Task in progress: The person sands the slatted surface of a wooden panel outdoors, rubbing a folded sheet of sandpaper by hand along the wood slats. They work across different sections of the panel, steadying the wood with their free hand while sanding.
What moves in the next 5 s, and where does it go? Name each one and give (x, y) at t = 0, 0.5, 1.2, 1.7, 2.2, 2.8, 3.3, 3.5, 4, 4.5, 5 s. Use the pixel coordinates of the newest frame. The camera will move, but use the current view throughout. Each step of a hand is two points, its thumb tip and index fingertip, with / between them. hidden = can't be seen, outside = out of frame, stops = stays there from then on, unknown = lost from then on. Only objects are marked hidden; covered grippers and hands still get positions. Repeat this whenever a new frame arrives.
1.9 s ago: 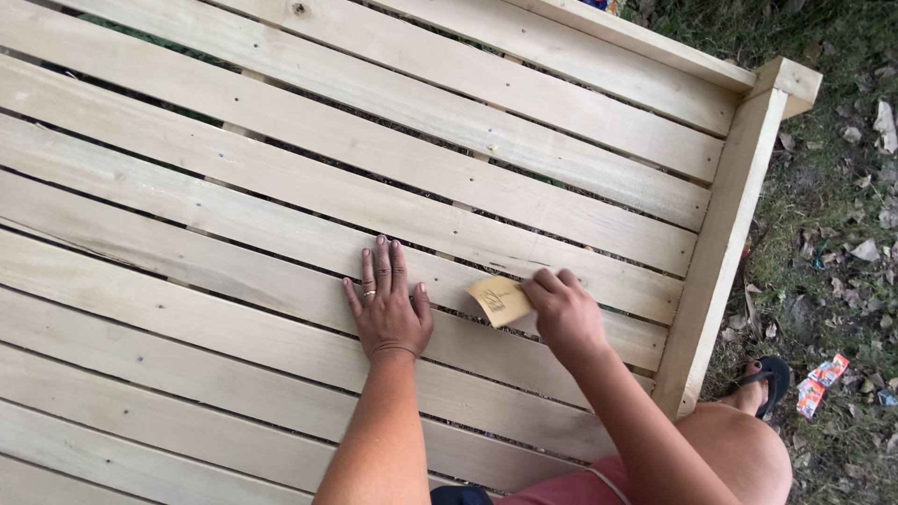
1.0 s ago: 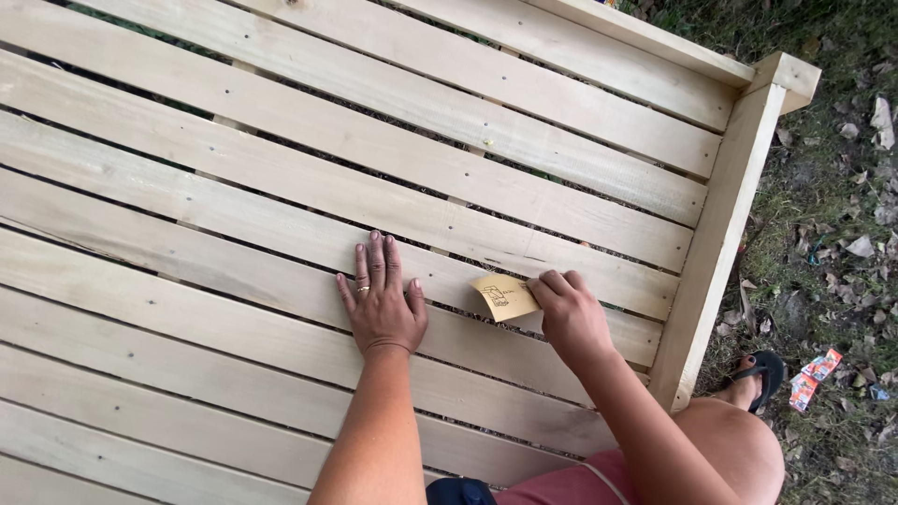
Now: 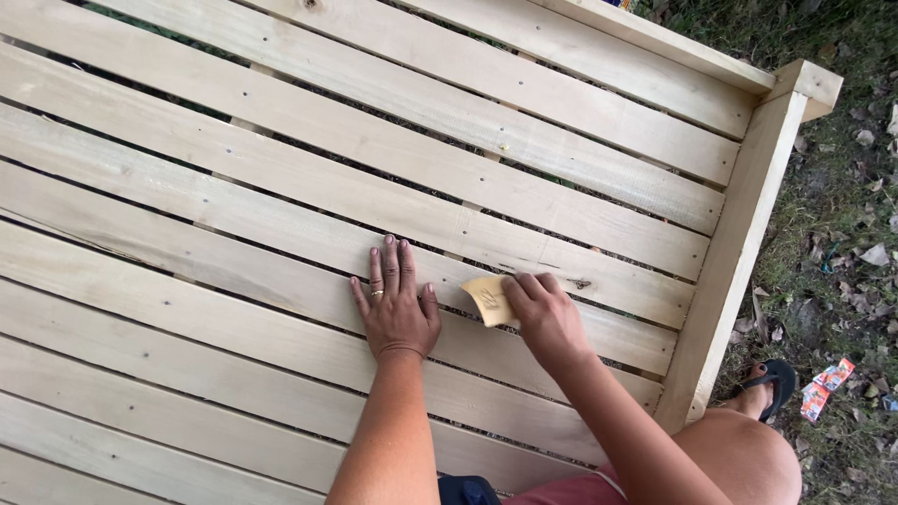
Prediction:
folded tan and black sandpaper sheet: (491, 299) (501, 302) (455, 290) (440, 284) (457, 287) (456, 292) (494, 304) (558, 321) (484, 295) stops
right hand: (514, 303)/(498, 275) (530, 314)/(513, 287) (492, 297)/(481, 276) (480, 297)/(470, 279) (488, 293)/(484, 284) (491, 302)/(474, 275) (530, 314)/(511, 284) (586, 333)/(572, 306) (515, 294)/(503, 273) (514, 301)/(503, 280) (508, 301)/(500, 277)

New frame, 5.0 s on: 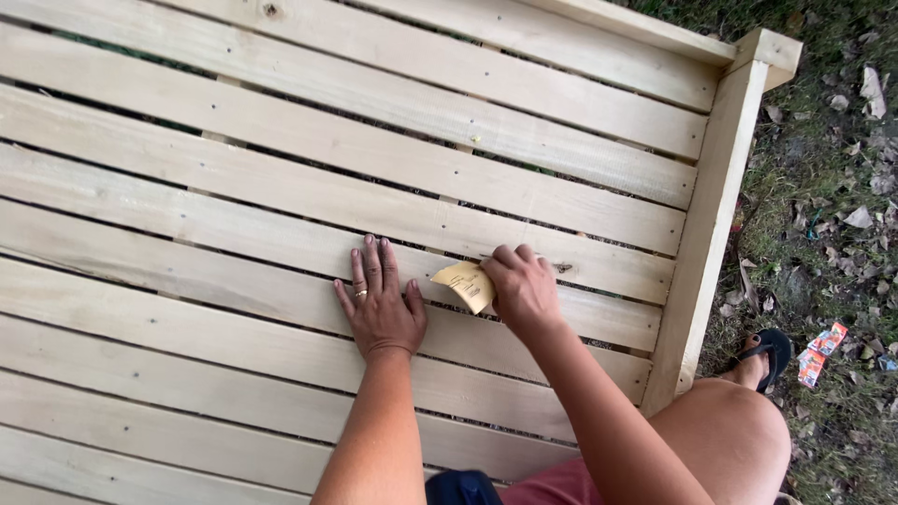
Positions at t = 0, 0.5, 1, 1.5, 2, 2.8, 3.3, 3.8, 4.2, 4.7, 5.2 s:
folded tan and black sandpaper sheet: (467, 283) (461, 292) (461, 287) (460, 294) (464, 293) (450, 290) (426, 283) (459, 291) (459, 296) (473, 293) (449, 286)
right hand: (493, 290)/(484, 267) (492, 289)/(483, 260) (490, 290)/(483, 265) (494, 290)/(484, 263) (479, 288)/(470, 263) (466, 287)/(456, 261) (468, 288)/(460, 270) (500, 295)/(489, 269) (496, 295)/(482, 271) (507, 288)/(491, 266) (499, 286)/(483, 270)

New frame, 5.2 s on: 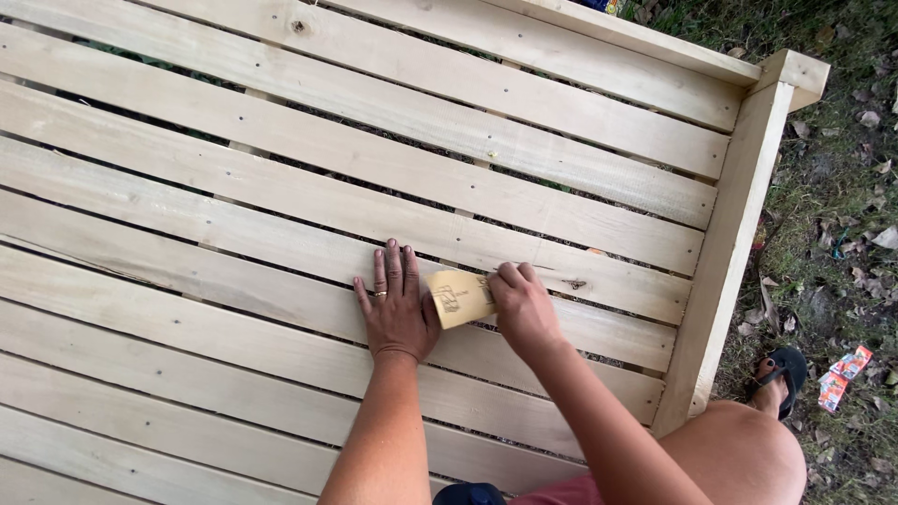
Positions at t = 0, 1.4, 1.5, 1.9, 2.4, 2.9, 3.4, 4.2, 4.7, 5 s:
folded tan and black sandpaper sheet: (462, 297) (486, 295) (475, 293) (463, 291) (477, 294) (479, 296) (536, 318) (479, 316) (460, 310) (563, 304)
left hand: (429, 296)/(404, 246) (431, 294)/(407, 245) (432, 292)/(407, 243) (429, 294)/(407, 245) (431, 294)/(408, 245) (430, 296)/(408, 246) (430, 297)/(407, 249) (429, 299)/(408, 247) (430, 291)/(407, 242) (423, 274)/(400, 225)
right hand: (512, 300)/(496, 284) (523, 302)/(506, 283) (522, 301)/(506, 285) (512, 296)/(497, 281) (516, 298)/(504, 286) (520, 302)/(505, 287) (569, 324)/(553, 303) (525, 329)/(494, 288) (506, 325)/(480, 289) (595, 333)/(579, 301)

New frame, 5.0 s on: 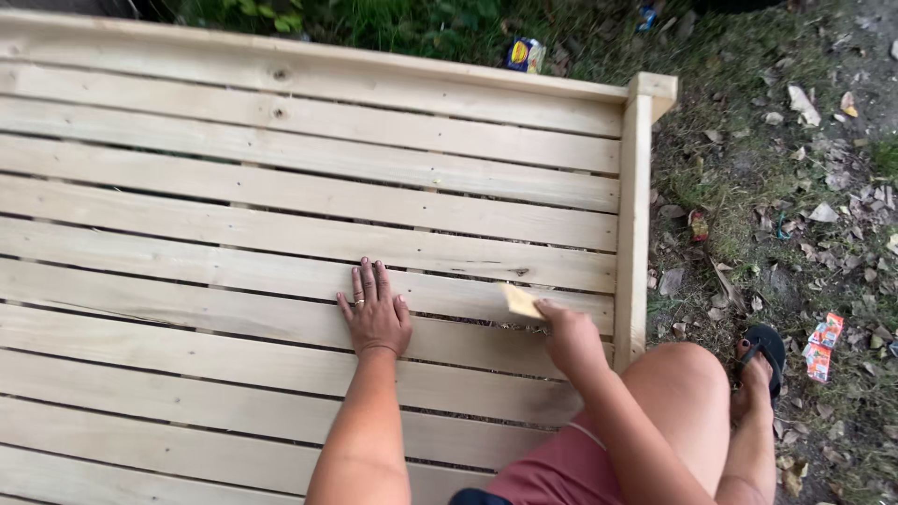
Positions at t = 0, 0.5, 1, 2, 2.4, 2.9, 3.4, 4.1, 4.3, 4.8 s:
folded tan and black sandpaper sheet: (523, 302) (500, 269) (544, 314) (518, 376) (529, 360) (509, 341) (528, 339) (534, 327) (458, 300) (474, 282)
left hand: (399, 294)/(374, 255) (482, 276)/(491, 258) (570, 337)/(590, 307) (530, 402)/(560, 388) (536, 387)/(562, 369) (532, 361)/(557, 339) (547, 357)/(561, 329) (542, 336)/(558, 307) (471, 314)/(488, 281) (480, 297)/(509, 265)
right hand: (554, 321)/(536, 296) (564, 252)/(576, 235) (593, 243)/(635, 212) (593, 254)/(633, 222) (594, 253)/(634, 221) (593, 258)/(633, 227) (590, 262)/(630, 231) (592, 260)/(626, 227) (591, 260)/(621, 229) (600, 258)/(627, 228)

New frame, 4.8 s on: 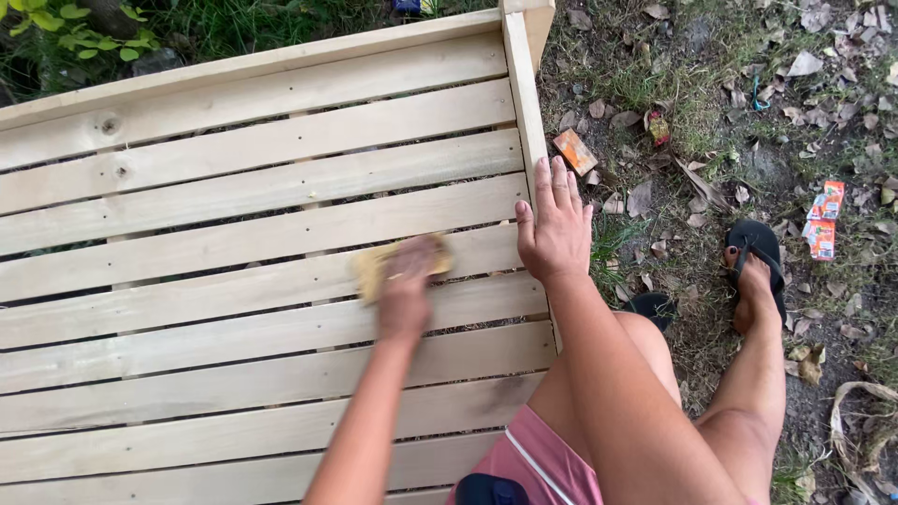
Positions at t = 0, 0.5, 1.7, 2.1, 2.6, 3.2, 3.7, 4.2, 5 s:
folded tan and black sandpaper sheet: (398, 267) (418, 267) (374, 261) (410, 270) (460, 276) (492, 274) (412, 264) (333, 273) (337, 279)
left hand: (411, 280)/(431, 236) (434, 272)/(445, 239) (407, 259)/(413, 229) (437, 282)/(436, 249) (486, 300)/(497, 265) (526, 288)/(535, 250) (449, 265)/(447, 231) (366, 266)/(351, 234) (369, 255)/(354, 227)

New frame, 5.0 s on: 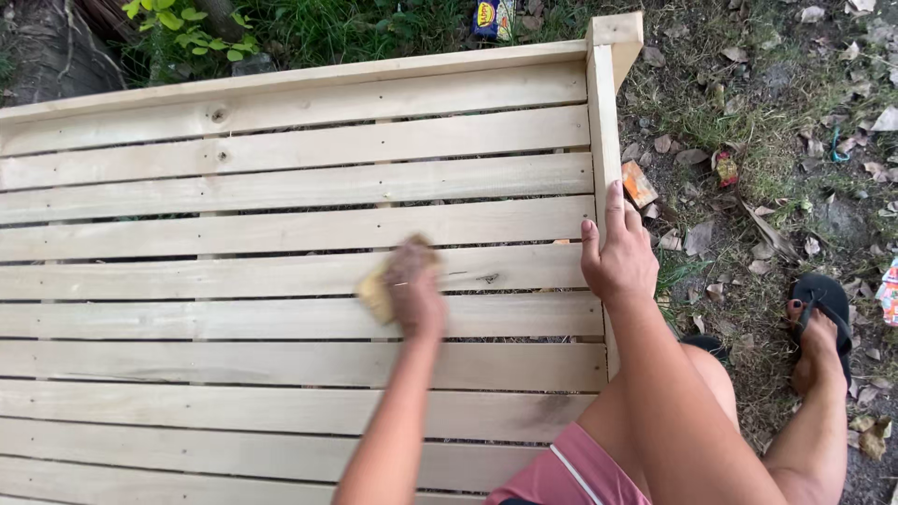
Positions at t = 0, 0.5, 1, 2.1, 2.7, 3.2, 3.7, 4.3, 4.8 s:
folded tan and black sandpaper sheet: (394, 282) (301, 297) (400, 281) (471, 267) (553, 261) (558, 253) (586, 191) (569, 203) (555, 238)
left hand: (428, 263)/(417, 235) (334, 271)/(316, 248) (423, 279)/(429, 248) (496, 268)/(499, 225) (380, 281)/(345, 255) (395, 281)/(362, 252) (412, 283)/(392, 250) stops
right hand: (588, 226)/(619, 185) (585, 224)/(617, 183) (587, 223)/(617, 181) (586, 220)/(617, 179) (596, 217)/(631, 172) (585, 268)/(575, 234) (609, 193)/(612, 191) (596, 205)/(601, 199) (595, 242)/(579, 225)

